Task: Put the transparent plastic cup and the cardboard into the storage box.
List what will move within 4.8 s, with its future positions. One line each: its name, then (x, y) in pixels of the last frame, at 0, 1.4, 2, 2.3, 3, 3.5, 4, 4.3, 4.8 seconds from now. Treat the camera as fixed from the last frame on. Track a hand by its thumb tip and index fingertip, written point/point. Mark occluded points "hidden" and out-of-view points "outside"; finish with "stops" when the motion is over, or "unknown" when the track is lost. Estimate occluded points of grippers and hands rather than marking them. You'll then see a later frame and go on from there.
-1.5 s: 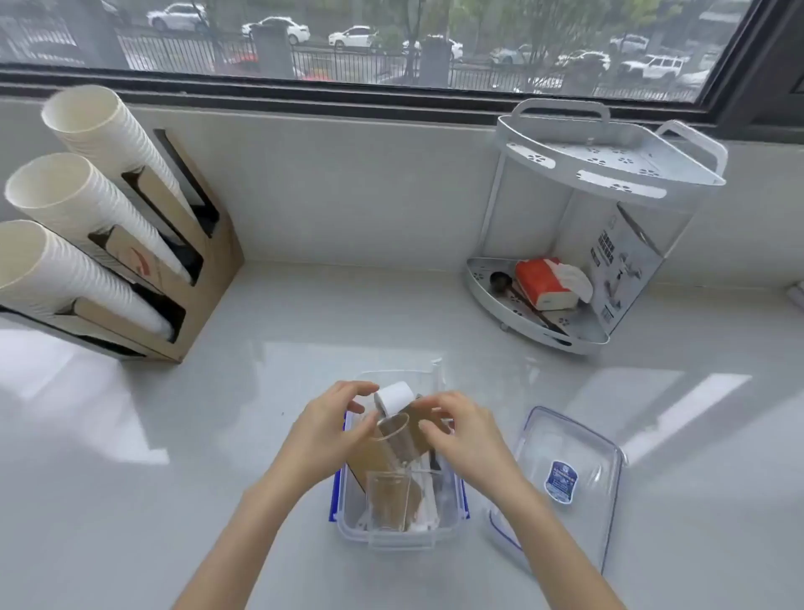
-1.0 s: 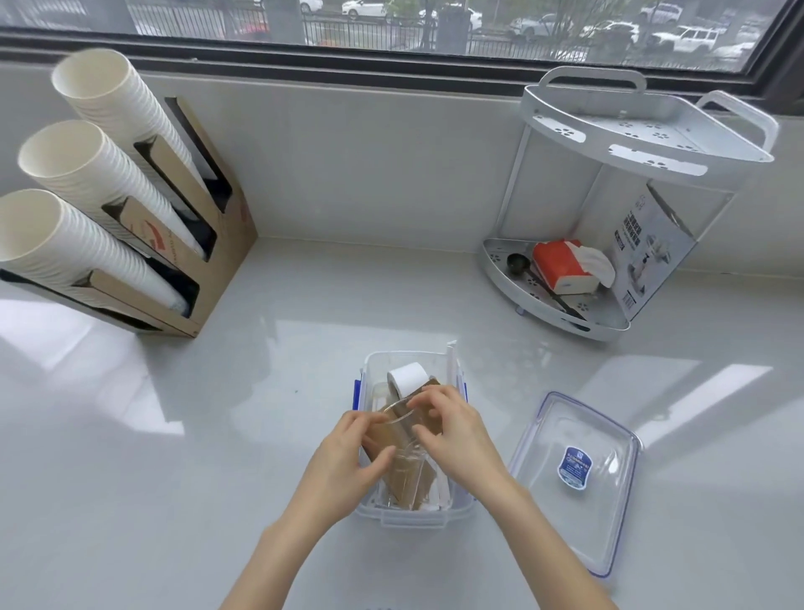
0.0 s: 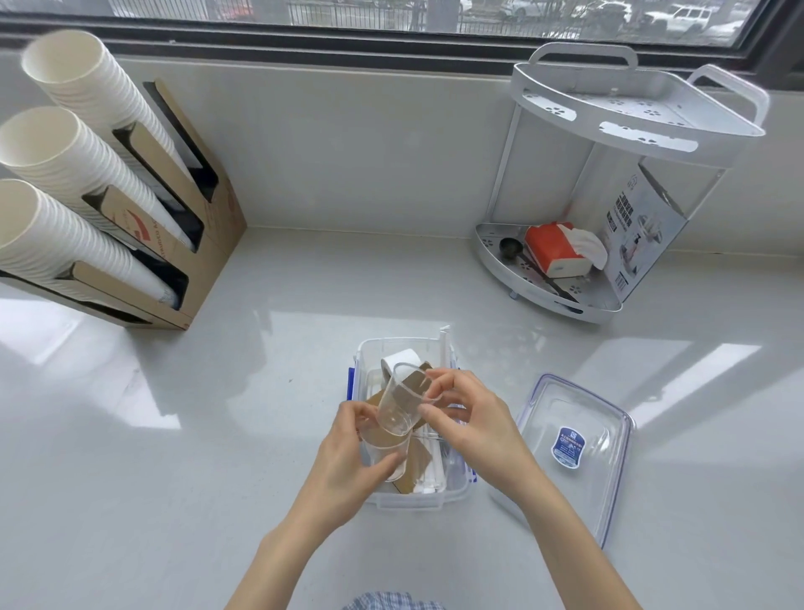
clear plastic cup: (403, 399) (415, 384) (395, 428) (425, 416) (443, 425) (431, 450) stops
clear plastic cup: (386, 452) (386, 438) (389, 441) (421, 425) (441, 434) (430, 459) stops
brown cardboard piece: (402, 455) (402, 455) (402, 455) (392, 441) (399, 417) (407, 422) (405, 433) (401, 444) (381, 395)
brown cardboard piece: (416, 390) (416, 390) (416, 390) (416, 390) (428, 392) (433, 398) (431, 404) (419, 421) (404, 392)
left hand: (403, 451)/(380, 421) (408, 453)/(388, 398) (413, 447)/(398, 393) (369, 414)/(376, 393) (384, 394)/(389, 390) (410, 396)/(424, 366) (415, 405)/(422, 362) (420, 407)/(425, 391) (377, 361)/(382, 357)
right hand: (416, 407)/(425, 405) (423, 387)/(411, 369) (397, 433)/(394, 422) (432, 413)/(431, 408) (446, 425)/(443, 424) (434, 452)/(421, 439) (436, 449)/(422, 428) (437, 450)/(421, 428) (430, 423)/(427, 401)

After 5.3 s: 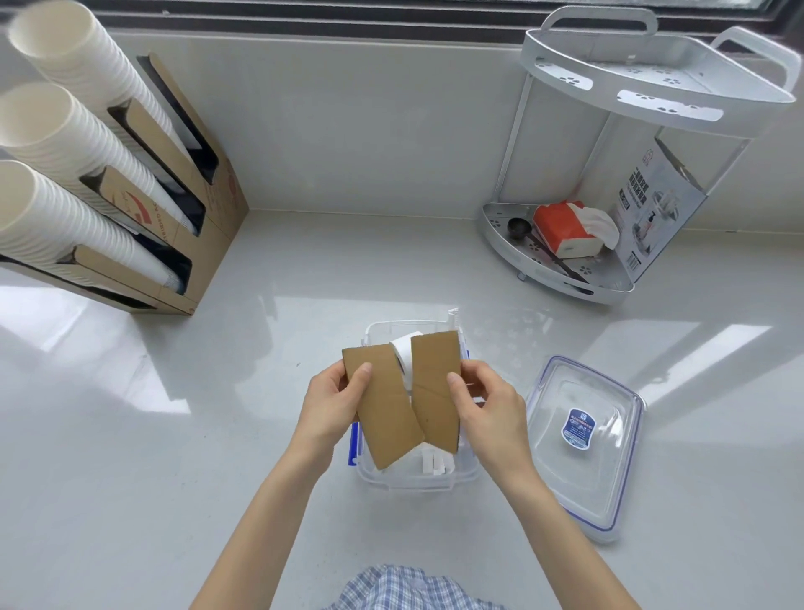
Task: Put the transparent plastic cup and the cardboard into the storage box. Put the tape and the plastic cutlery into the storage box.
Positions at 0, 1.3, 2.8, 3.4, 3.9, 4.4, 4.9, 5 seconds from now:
clear plastic cup: hidden hidden (421, 423) (408, 401) (405, 390) (386, 383) (393, 384) (398, 383)
clear plastic cup: hidden hidden (421, 432) (409, 409) (409, 398) (388, 393) (393, 392) (398, 392)
brown cardboard piece: (382, 404) (375, 429) (374, 447) stops
brown cardboard piece: (436, 390) (380, 429) (379, 446) stops
white plastic spoon: (392, 448) (392, 448) (392, 448) (392, 448) (392, 448) (394, 442) (430, 427) (432, 426)
left hand: (371, 361)/(380, 362) (383, 377)/(378, 353) (421, 407)/(420, 380) (406, 407)/(392, 384) (395, 395)/(391, 387) (385, 385)/(382, 372) (390, 382)/(386, 374) (395, 384)/(393, 376)
right hand: (451, 372)/(440, 368) (370, 405)/(369, 408) (423, 395)/(414, 385) (426, 368)/(418, 362) (442, 376)/(427, 368) (403, 443)/(395, 429) (423, 433)/(425, 421) (417, 436)/(426, 418)

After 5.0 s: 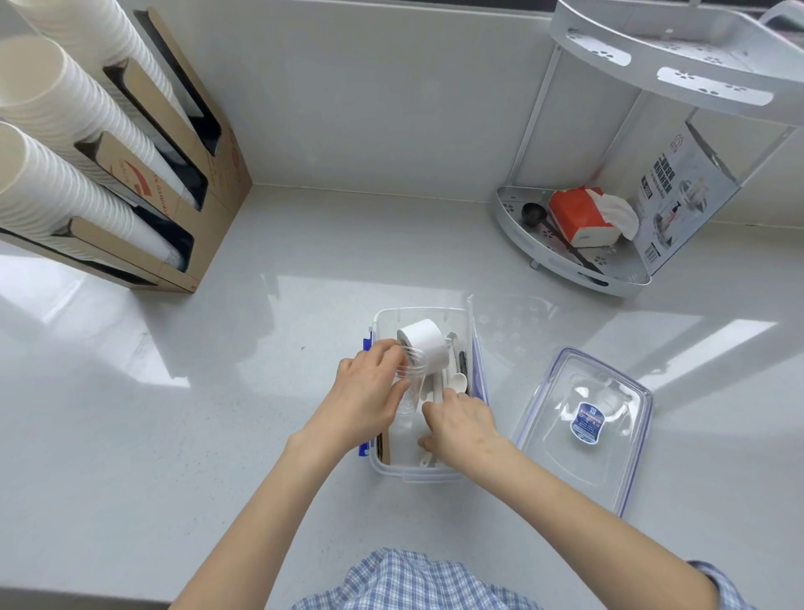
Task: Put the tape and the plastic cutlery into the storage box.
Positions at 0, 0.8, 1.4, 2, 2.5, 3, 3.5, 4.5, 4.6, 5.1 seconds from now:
clear plastic cup: (408, 372) (425, 408) (416, 425) stops
clear plastic cup: (408, 381) (424, 419) (415, 436) stops
white tape roll: (422, 345) (422, 345) (422, 345) (423, 343) (421, 345) (414, 342) (408, 350) stops
long paper-wrapped straw: (471, 351) (471, 351) (471, 351) (471, 351) (471, 351) (471, 351) (471, 351) (475, 336) (472, 332) (438, 401)
left hand: (405, 373)/(402, 365) (421, 395)/(415, 389) (418, 402)/(425, 378) (414, 356)/(404, 310) (416, 363)/(409, 316) (403, 355)/(403, 317) (396, 349)/(399, 339) (455, 305)/(468, 279) (452, 296)/(467, 272) (434, 360)/(444, 343)
right hand: (425, 426)/(433, 407) (427, 401)/(427, 367) (424, 404)/(420, 386) (417, 360)/(439, 327) (436, 357)/(430, 347) (428, 360)/(414, 350) (453, 338)/(435, 324) (468, 284)/(463, 291) (466, 275)/(461, 283) (446, 347)/(437, 342)

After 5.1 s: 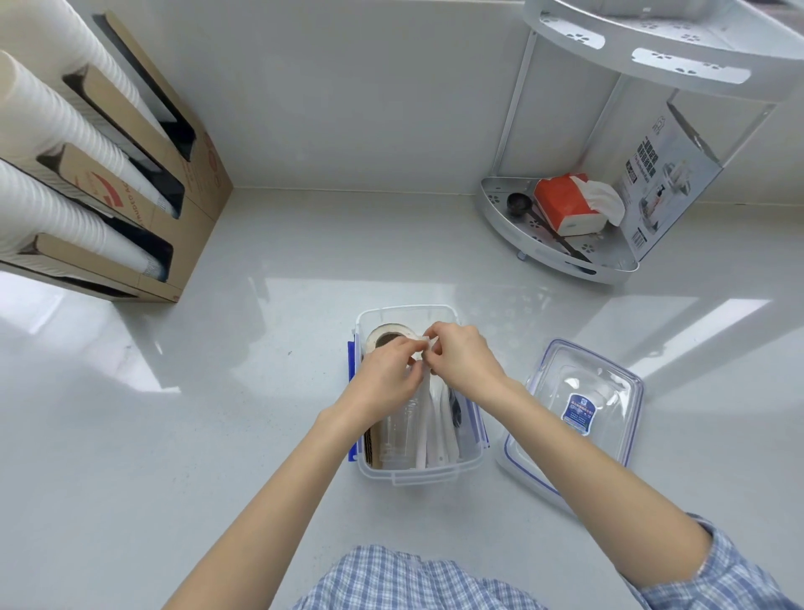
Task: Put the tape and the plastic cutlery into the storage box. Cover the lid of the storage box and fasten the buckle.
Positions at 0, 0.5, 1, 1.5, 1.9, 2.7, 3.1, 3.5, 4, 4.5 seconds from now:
clear lid with blue trim and label: (577, 419) (577, 419) (577, 419) (577, 419) (581, 425) (599, 398) (559, 369) (451, 367) (413, 380) (416, 379)
left hand: (420, 360)/(430, 342) (415, 362)/(424, 348) (427, 345)/(438, 336) (515, 370)/(521, 352) (551, 417)/(537, 378) (566, 400)/(544, 360) (510, 371)/(501, 333) (404, 387)/(391, 350) (370, 408)/(357, 372) (372, 401)/(358, 365)
right hand: (431, 346)/(423, 341) (436, 346)/(425, 332) (487, 335)/(473, 319) (562, 372)/(554, 365) (616, 417)/(645, 402) (643, 404)/(647, 401) (609, 372)/(609, 355) (502, 356)/(508, 331) (464, 365)/(468, 338) (464, 367)/(476, 347)

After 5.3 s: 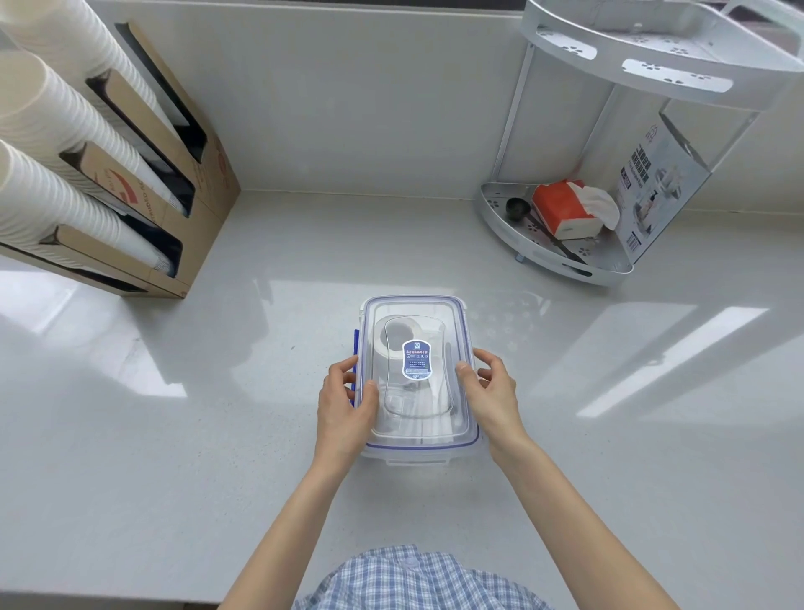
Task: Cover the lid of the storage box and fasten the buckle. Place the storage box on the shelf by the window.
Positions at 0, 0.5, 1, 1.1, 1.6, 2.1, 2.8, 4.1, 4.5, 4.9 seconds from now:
clear lid with blue trim and label: (416, 369) (416, 369) (416, 369) (416, 371) (415, 371) (415, 370) (414, 371) (414, 370) (421, 359) (464, 282)
clear storage box with blue buckles: (416, 384) (416, 384) (415, 384) (416, 386) (414, 386) (415, 385) (414, 386) (414, 385) (420, 377) (463, 306)
left hand: (370, 379)/(359, 354) (373, 381)/(360, 354) (373, 380)/(359, 353) (373, 377)/(358, 352) (366, 379)/(354, 351) (368, 383)/(355, 352) (373, 383)/(351, 381) (369, 377)/(358, 364) (377, 366)/(382, 365) (413, 284)/(416, 289)
right hand: (459, 361)/(472, 350) (461, 363)/(469, 361) (463, 361)/(470, 356) (464, 361)/(468, 356) (457, 364)/(472, 354) (463, 364)/(473, 347) (461, 364)/(470, 344) (460, 364)/(470, 356) (469, 352)/(492, 389) (518, 269)/(523, 313)

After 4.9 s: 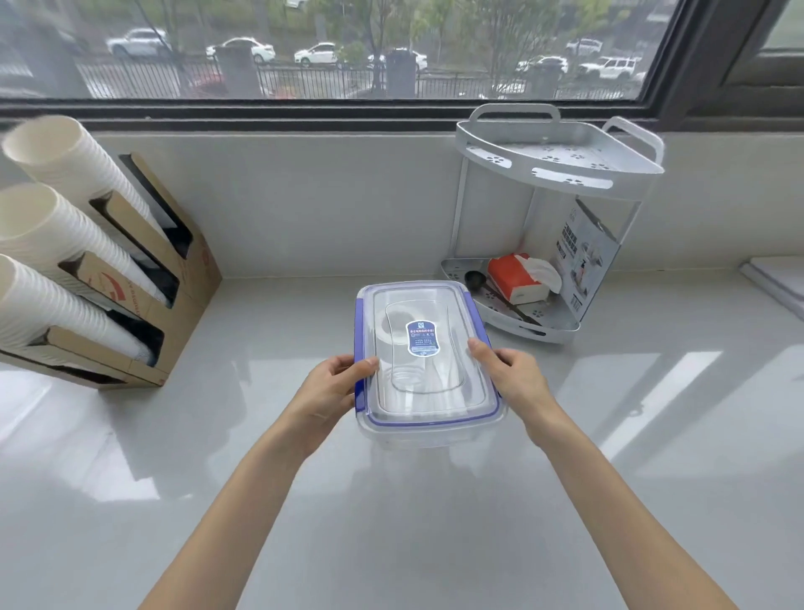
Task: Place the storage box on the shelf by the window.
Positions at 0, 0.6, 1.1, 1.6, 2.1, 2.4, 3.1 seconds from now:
clear lid with blue trim and label: (422, 348) (492, 197) (567, 73) (592, 45) (581, 72) (571, 88) (567, 100)
clear storage box with blue buckles: (425, 370) (494, 229) (567, 114) (588, 83) (576, 102) (567, 112) (563, 125)
left hand: (378, 354)/(383, 358) (439, 199)/(438, 214) (514, 90)/(513, 104) (553, 65)/(553, 71) (554, 86)/(549, 96) (552, 110)/(548, 118) (538, 116)/(539, 129)
right hand: (469, 333)/(479, 372) (550, 173)/(549, 232) (621, 45)/(642, 89) (642, 17)/(648, 66) (619, 45)/(615, 64) (607, 60)/(603, 74) (609, 83)/(603, 90)

